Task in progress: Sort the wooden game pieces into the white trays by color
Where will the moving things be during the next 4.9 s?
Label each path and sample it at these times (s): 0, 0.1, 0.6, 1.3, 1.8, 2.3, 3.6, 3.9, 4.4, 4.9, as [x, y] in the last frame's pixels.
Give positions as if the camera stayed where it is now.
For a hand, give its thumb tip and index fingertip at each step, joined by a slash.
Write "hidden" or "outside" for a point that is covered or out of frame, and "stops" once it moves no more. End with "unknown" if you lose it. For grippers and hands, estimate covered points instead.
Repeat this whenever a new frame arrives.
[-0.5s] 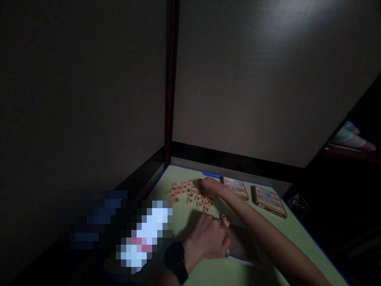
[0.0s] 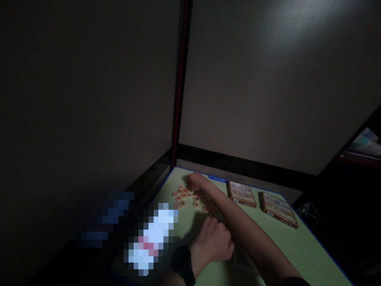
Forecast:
left hand: [232, 242]/[224, 237] [231, 241]/[224, 237] [229, 233]/[225, 232] [230, 218]/[232, 219] [230, 228]/[236, 220] [234, 235]/[235, 229] [231, 232]/[234, 232] [232, 231]/[236, 226] [193, 187]/[196, 186] [176, 189]/[178, 192]
right hand: [191, 187]/[188, 186] [191, 188]/[188, 187] [198, 185]/[194, 186] [250, 239]/[239, 235] [250, 233]/[243, 231] [243, 236]/[237, 232] [240, 233]/[235, 229] [243, 233]/[238, 230] [257, 229]/[250, 218] [251, 227]/[244, 225]

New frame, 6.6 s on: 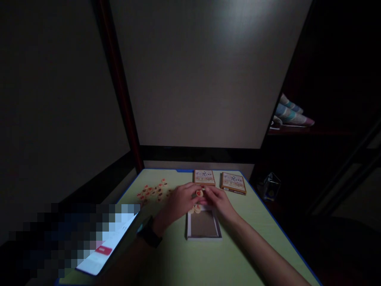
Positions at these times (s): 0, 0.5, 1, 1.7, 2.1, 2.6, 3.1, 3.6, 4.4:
round wooden game piece with red character: [199, 193] [202, 196] [195, 215] [194, 219] stops
round wooden game piece with red character: hidden [197, 196] [187, 185] hidden hidden [195, 194] [195, 213] [194, 217] [193, 216]
left hand: [199, 195]/[203, 191] [197, 198]/[200, 195] [187, 186]/[187, 184] [192, 191]/[190, 194] [192, 193]/[191, 195] [197, 200]/[197, 193] [195, 220]/[198, 217] [191, 196]/[191, 201] [188, 193]/[188, 203]
right hand: [204, 188]/[199, 188] [203, 194]/[201, 191] [194, 218]/[192, 217] [193, 226]/[193, 224] [196, 221]/[191, 220] [202, 204]/[196, 198] [193, 219]/[190, 214] [194, 223]/[188, 216] [194, 220]/[188, 211]

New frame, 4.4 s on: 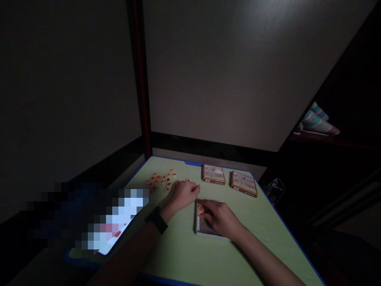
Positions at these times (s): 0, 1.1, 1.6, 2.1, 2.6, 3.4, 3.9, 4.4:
left hand: [197, 186]/[196, 196] [170, 196]/[177, 194] [172, 194]/[175, 196] [175, 197]/[177, 196] [145, 183]/[146, 184] [146, 195]/[149, 191] [144, 180]/[148, 179] [143, 183]/[148, 182]
right hand: [201, 214]/[196, 204] [217, 195]/[211, 192] [217, 195]/[211, 191] [217, 196]/[211, 192] stops

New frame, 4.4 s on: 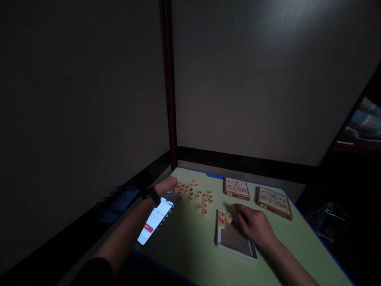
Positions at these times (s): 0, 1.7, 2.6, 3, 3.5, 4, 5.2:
round wooden game piece with red character: hidden [233, 205] [231, 230] [228, 224] [228, 227] [228, 227] hidden
round wooden game piece: hidden [228, 201] [223, 193] [225, 196] [233, 217] [230, 224] hidden
left hand: [170, 191]/[174, 190] [237, 211]/[235, 199] [228, 194]/[224, 190] [228, 195]/[226, 192] [229, 203]/[230, 200] [222, 197]/[226, 197] [217, 237]/[215, 244]
right hand: [239, 212]/[232, 209] [234, 208]/[230, 203] [240, 238]/[230, 233] [232, 228]/[229, 224] [231, 220]/[230, 219] [231, 233]/[227, 224] [231, 229]/[226, 221]

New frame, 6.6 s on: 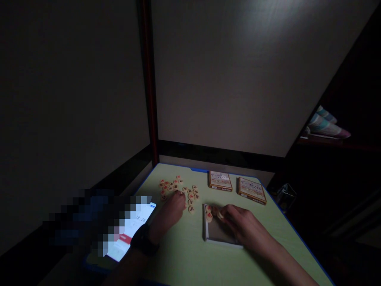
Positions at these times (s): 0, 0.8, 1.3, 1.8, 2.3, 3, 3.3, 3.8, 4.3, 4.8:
round wooden game piece with red character: hidden hidden hidden hidden [174, 167] [166, 167] [174, 169] [205, 193] stops
left hand: [182, 206]/[186, 206] [187, 195]/[191, 196] [190, 190]/[191, 192] [217, 197]/[221, 197] [173, 167]/[175, 163] [165, 166]/[167, 163] [173, 169]/[175, 166] [205, 191]/[207, 189] stops
right hand: [223, 217]/[224, 221] [224, 220]/[223, 222] [223, 220]/[226, 218] [217, 207]/[217, 204] [186, 175]/[182, 175] [177, 182]/[175, 185] [189, 177]/[185, 178] [222, 227]/[213, 215] [223, 229]/[212, 215] [218, 228]/[212, 214]

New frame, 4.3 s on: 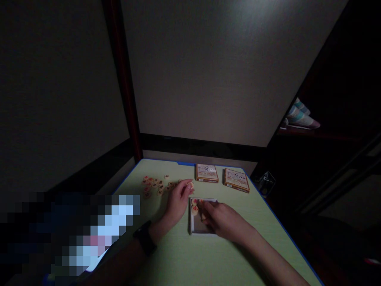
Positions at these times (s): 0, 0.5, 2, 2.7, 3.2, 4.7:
round wooden game piece with red character: [190, 186] [190, 186] [200, 196] hidden hidden hidden
round wooden game piece with red character: hidden hidden [209, 191] [203, 208] [199, 221] [200, 214]
left hand: [190, 185]/[193, 182] [191, 185]/[192, 182] [201, 194]/[206, 192] [205, 208]/[210, 199] [188, 195]/[183, 202] [192, 212]/[187, 224]
right hand: [208, 220]/[198, 207] [204, 219]/[198, 207] [212, 195]/[208, 189] [203, 209]/[196, 201] [203, 225]/[195, 218] [204, 220]/[197, 218]

